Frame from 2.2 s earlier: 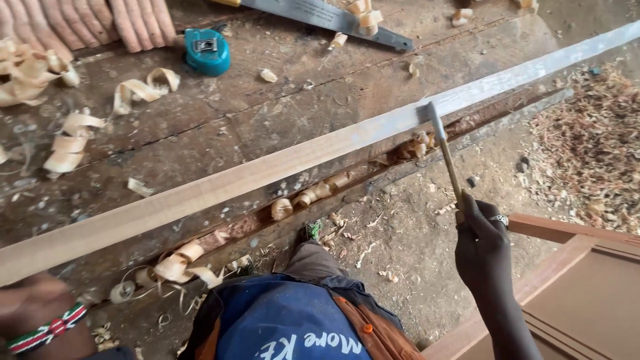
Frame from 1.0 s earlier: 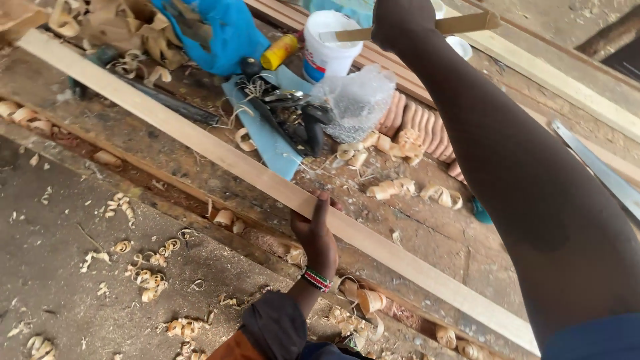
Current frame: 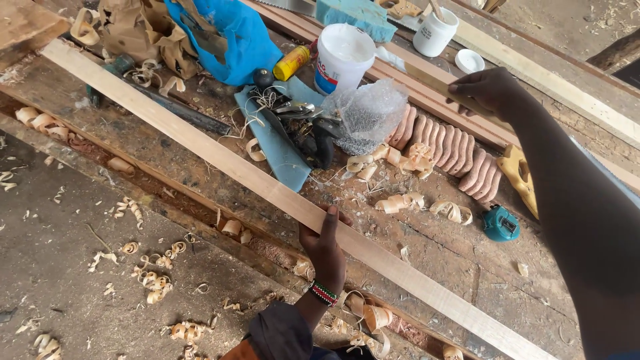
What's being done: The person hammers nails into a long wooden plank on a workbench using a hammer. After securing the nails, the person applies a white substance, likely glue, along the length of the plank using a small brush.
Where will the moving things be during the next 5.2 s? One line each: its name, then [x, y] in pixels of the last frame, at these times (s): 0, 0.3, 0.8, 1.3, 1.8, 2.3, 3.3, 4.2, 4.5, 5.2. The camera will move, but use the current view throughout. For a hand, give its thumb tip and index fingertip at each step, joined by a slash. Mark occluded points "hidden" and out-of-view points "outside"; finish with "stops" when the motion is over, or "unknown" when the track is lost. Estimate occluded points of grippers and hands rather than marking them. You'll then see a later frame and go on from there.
long wooden plank: [432, 292] [437, 292] [431, 285] [473, 299] [458, 298] [452, 301] [451, 303] [448, 293] [443, 292] [446, 288]
wooden glue spreading stick: [450, 92] [467, 76] outside outside outside outside outside outside outside outside
left hand: [333, 209]/[329, 209] [336, 208]/[334, 210] [323, 207]/[318, 209] [325, 193]/[315, 201] [319, 200]/[319, 204] [314, 214]/[309, 198] [290, 212]/[307, 211] [324, 226]/[327, 204] [323, 227]/[326, 205] [328, 229]/[332, 206]
right hand: [452, 89]/[452, 92] [460, 84]/[461, 83] outside outside outside outside outside outside outside outside

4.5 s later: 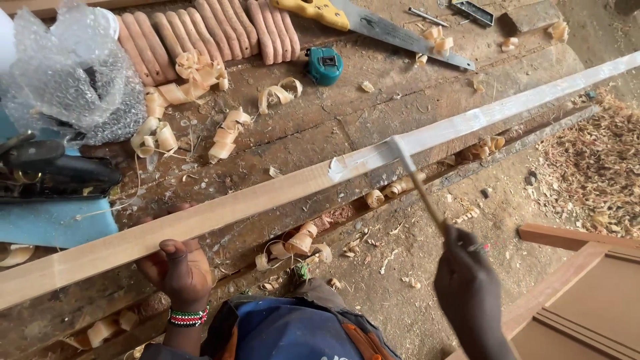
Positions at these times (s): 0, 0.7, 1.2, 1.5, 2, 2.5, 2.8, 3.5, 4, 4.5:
long wooden plank: [320, 177] [314, 178] [313, 181] [317, 177] [318, 178] [317, 179] [316, 183] [312, 181] [307, 188] [274, 192]
wooden glue spreading stick: [440, 225] [394, 250] [389, 251] [347, 275] [483, 223] [397, 243] [528, 185] [330, 286] [352, 281] [284, 297]
left hand: [170, 244]/[148, 222] [172, 244]/[150, 221] [171, 244]/[148, 222] [173, 246]/[148, 223] [174, 246]/[149, 224] [170, 245]/[149, 220] [174, 244]/[161, 221] [195, 235]/[177, 217] [196, 234]/[178, 218] [191, 235]/[188, 217]
right hand: [448, 248]/[442, 226] [405, 278]/[390, 252] [396, 274]/[387, 248] [359, 297]/[343, 265] [486, 230]/[480, 212] [411, 258]/[401, 239] [527, 196]/[521, 183] [346, 303]/[332, 275] [358, 300]/[344, 276] [294, 327]/[276, 296]

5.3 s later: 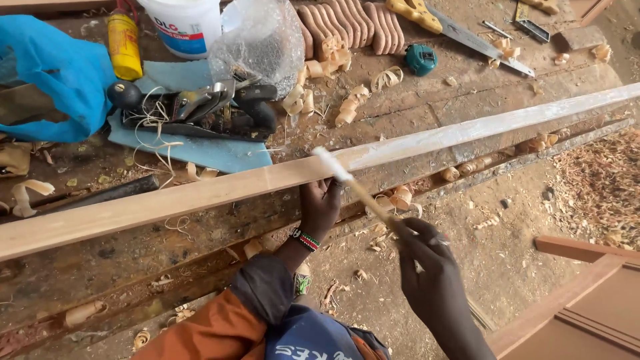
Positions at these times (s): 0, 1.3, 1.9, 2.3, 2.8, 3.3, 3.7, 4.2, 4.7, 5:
long wooden plank: [405, 146] [390, 149] [389, 151] [383, 153] [378, 154] [362, 160] [373, 156] stops
wooden glue spreading stick: [393, 225] [392, 227] [296, 237] [306, 238] outside outside [294, 27] [296, 32] [292, 215] [277, 252]
left hand: [343, 176]/[336, 165] [342, 177]/[343, 172] [349, 174]/[343, 180] [346, 173]/[338, 190] [344, 175]/[337, 178] [348, 174]/[331, 207] [348, 175]/[335, 208] [351, 175]/[335, 209] [350, 178]/[351, 181] [346, 174]/[341, 173]
right hand: [400, 249]/[390, 223] [394, 244]/[387, 226] [304, 256]/[292, 232] [316, 259]/[299, 239] outside outside [296, 24]/[302, 39] [273, 22]/[282, 30] [293, 225]/[287, 223] [278, 262]/[271, 255]

